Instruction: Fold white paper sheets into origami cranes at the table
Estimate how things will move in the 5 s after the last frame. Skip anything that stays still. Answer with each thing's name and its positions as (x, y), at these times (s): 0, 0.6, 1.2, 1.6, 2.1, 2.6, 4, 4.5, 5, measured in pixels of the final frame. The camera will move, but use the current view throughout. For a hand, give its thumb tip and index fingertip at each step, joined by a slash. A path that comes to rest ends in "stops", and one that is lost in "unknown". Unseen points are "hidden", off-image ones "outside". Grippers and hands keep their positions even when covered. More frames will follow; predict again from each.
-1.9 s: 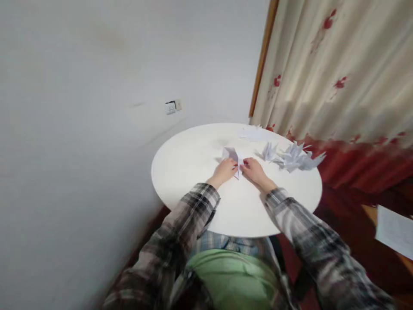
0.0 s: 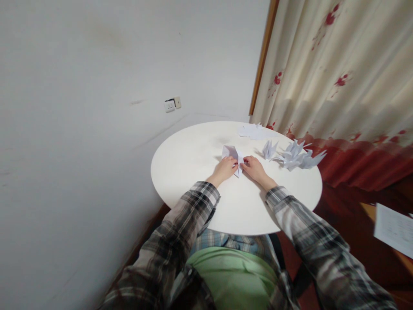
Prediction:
left hand: (238, 165)/(237, 166) (238, 165)/(237, 165) (238, 165)/(237, 166) (238, 165)/(238, 166) (239, 165)/(238, 166) (239, 166)/(238, 166) (237, 159)/(235, 163) (237, 158)/(235, 161) (232, 153)/(230, 150)

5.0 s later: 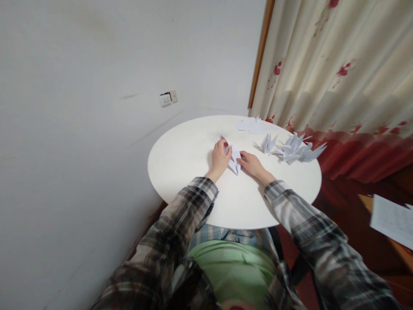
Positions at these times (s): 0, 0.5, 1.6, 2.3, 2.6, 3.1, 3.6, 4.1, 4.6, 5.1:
left hand: (230, 147)/(228, 144) (228, 144)/(221, 133) (224, 143)/(225, 138) (225, 145)/(229, 142) stops

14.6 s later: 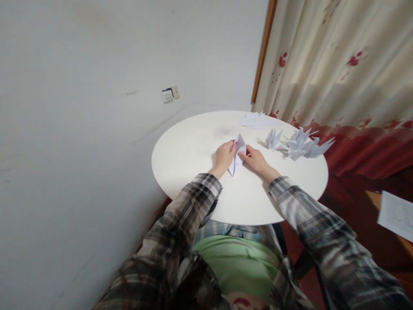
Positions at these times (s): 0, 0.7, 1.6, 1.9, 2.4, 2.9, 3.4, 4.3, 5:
left hand: (236, 144)/(237, 143) (237, 146)/(238, 146) (240, 149)/(239, 153) (240, 150)/(239, 153) (241, 150)/(240, 151) (240, 148)/(239, 149) (238, 146)/(238, 145) (236, 148)/(238, 145) (229, 151)/(234, 146)
right hand: (239, 154)/(241, 151) (241, 150)/(242, 144) (245, 146)/(243, 142) (245, 148)/(241, 144) (246, 147)/(242, 145) (246, 146)/(243, 146) (245, 148)/(243, 149) (248, 149)/(244, 147) (245, 151)/(242, 149)

